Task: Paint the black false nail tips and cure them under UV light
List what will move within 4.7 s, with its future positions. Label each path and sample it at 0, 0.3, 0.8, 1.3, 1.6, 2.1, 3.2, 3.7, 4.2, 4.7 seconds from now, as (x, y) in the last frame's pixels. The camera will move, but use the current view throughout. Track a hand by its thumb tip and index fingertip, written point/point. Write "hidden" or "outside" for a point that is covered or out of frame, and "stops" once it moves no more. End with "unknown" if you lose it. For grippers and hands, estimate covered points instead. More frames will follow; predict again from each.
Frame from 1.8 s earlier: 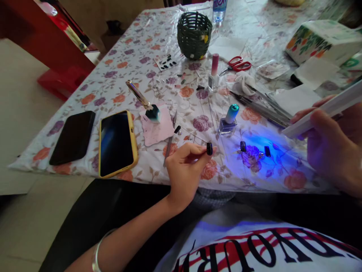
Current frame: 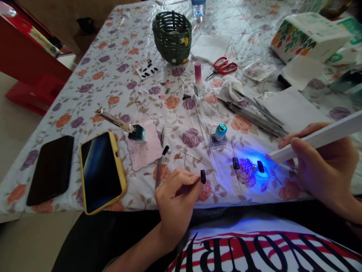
white handheld UV lamp: (320, 138) (315, 140) (311, 142) (319, 141) (321, 141) (316, 141) (311, 142) (311, 144) (313, 144) (316, 143)
left hand: (200, 179)/(200, 187) (200, 180)/(197, 187) (201, 180)/(199, 185) (202, 180)/(198, 186) (203, 181)/(201, 187) (202, 179)/(200, 186) (203, 179)/(201, 186) (205, 180)/(201, 186) (205, 180)/(202, 185) (207, 180)/(205, 179)
right hand: (291, 143)/(304, 134) (289, 144)/(303, 134) (290, 147)/(302, 137) (291, 146)/(303, 137) (293, 145)/(303, 139) (287, 149)/(297, 140) (289, 148)/(295, 142) (290, 149)/(294, 143) (294, 149)/(297, 143) (300, 146)/(302, 140)

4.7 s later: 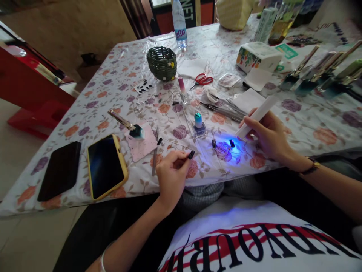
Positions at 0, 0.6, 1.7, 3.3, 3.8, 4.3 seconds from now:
white handheld UV lamp: (256, 117) (253, 116) (252, 117) (248, 118) stops
right hand: (247, 120)/(250, 118) (243, 120)/(246, 119) (243, 118)/(244, 117) stops

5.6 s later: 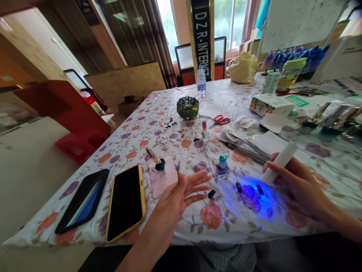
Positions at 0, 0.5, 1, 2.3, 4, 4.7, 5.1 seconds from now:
crumpled white wipe: (228, 136) (228, 136) (228, 136) (233, 128) hidden (229, 112) (229, 111)
left hand: (183, 172)/(206, 175) (234, 154)/(223, 155) (234, 132)/(235, 127) (240, 125)/(235, 126) unknown

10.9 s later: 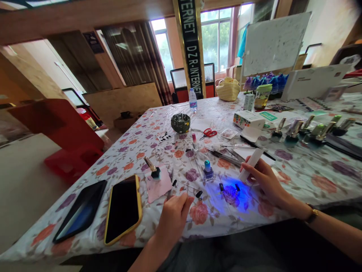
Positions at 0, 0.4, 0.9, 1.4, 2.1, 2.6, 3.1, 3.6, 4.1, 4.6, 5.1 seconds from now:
white handheld UV lamp: (251, 165) (251, 165) (252, 164) (251, 164) (251, 165) (253, 164) (255, 165) (256, 166) (261, 171) (262, 168) (258, 166)
left hand: (190, 199)/(188, 209) (193, 204)/(196, 200) (193, 208)/(199, 196) (189, 200)/(190, 190) (183, 197)/(186, 196) (187, 203)/(189, 194) (186, 203)/(189, 196) (187, 209)/(194, 209) (188, 218)/(195, 211) (189, 220)/(197, 214) (191, 225)/(200, 217)
right hand: (244, 164)/(245, 163) (244, 165)/(245, 163) (244, 165)/(246, 164) (244, 165)/(244, 164) (244, 165)/(245, 164) (245, 166)/(246, 162) (247, 167)/(246, 159) (247, 168)/(246, 160) (248, 175)/(248, 163) (250, 173)/(249, 161) (247, 170)/(247, 160)

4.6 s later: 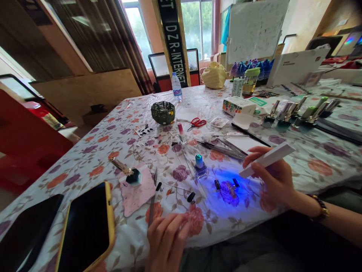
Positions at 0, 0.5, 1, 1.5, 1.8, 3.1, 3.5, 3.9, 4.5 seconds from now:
white handheld UV lamp: (267, 159) (262, 157) (247, 159) (229, 161) (230, 165) (200, 181) (211, 182) stops
left hand: (180, 237)/(191, 225) (184, 246)/(194, 229) (188, 242)/(196, 230) (189, 242)/(194, 231) (184, 235)/(190, 226) (155, 208)/(153, 220) (155, 202)/(156, 201) (158, 200)/(157, 195) (158, 199)/(157, 194)
right hand: (252, 166)/(250, 152) (248, 163)/(247, 151) (233, 177)/(231, 155) (220, 174)/(220, 156) (220, 179)/(222, 157) (189, 203)/(193, 185) (198, 204)/(199, 186) (199, 202)/(198, 184) (200, 201)/(199, 184)

